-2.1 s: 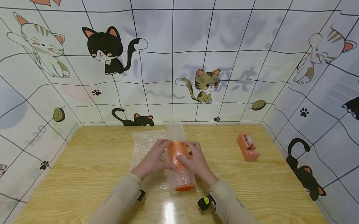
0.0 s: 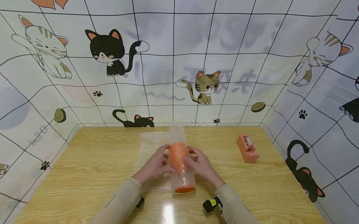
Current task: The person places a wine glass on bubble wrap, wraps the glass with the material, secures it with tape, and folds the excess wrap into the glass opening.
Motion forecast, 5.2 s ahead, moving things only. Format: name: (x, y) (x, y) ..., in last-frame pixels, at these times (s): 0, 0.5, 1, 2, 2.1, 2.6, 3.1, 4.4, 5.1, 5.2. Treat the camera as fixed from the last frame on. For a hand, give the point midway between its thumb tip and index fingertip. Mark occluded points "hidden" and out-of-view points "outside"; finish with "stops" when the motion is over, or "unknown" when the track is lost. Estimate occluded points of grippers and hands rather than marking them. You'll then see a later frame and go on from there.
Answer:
orange wine glass: (182, 167) (186, 168) (186, 169) (183, 169) (183, 169) (182, 169) (180, 169) stops

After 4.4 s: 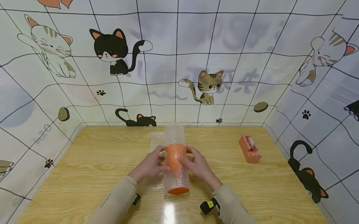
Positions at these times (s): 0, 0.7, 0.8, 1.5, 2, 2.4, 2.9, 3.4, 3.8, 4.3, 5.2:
left hand: (172, 159) (173, 160) (174, 160) (175, 162) (172, 156) (176, 153) (178, 154) (174, 154) (170, 155) (166, 157) (167, 157)

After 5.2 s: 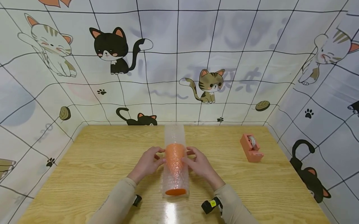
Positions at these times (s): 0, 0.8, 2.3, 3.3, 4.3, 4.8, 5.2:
bubble wrap sheet: (175, 161) (178, 161) (174, 161) (179, 160) (180, 160) stops
left hand: (168, 157) (172, 154) (169, 153) (171, 156) (171, 160) stops

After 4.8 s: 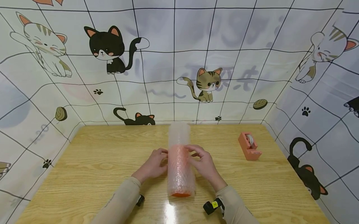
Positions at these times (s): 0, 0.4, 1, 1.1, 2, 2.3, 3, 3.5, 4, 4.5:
left hand: (171, 162) (171, 162) (175, 151) (175, 152) (176, 152) (178, 152) (185, 155) stops
right hand: (188, 152) (188, 152) (184, 152) (186, 152) (188, 152) (186, 152) (187, 153) (196, 152) (211, 151) (236, 147)

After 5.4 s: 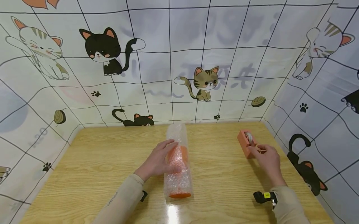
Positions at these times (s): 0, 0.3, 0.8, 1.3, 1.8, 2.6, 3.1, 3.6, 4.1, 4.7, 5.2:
piece of clear tape: hidden hidden hidden hidden (254, 146) (255, 153) (256, 155) (255, 156) (255, 156) (254, 157) (249, 160)
right hand: (257, 147) (254, 148) (253, 149) (254, 147) (260, 147) (263, 154) (260, 157) (260, 157) (260, 158) (259, 160) (252, 162)

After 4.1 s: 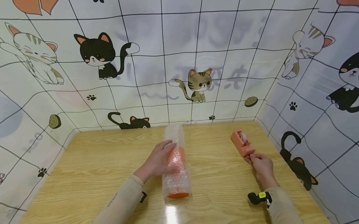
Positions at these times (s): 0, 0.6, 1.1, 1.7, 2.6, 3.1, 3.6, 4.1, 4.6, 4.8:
piece of clear tape: (249, 154) (248, 156) (243, 159) (229, 156) (205, 154) (194, 153) (184, 152) (179, 152) (176, 154) (175, 154)
right hand: (254, 156) (253, 158) (246, 160) (231, 157) (208, 155) (198, 155) (189, 154) (183, 154) stops

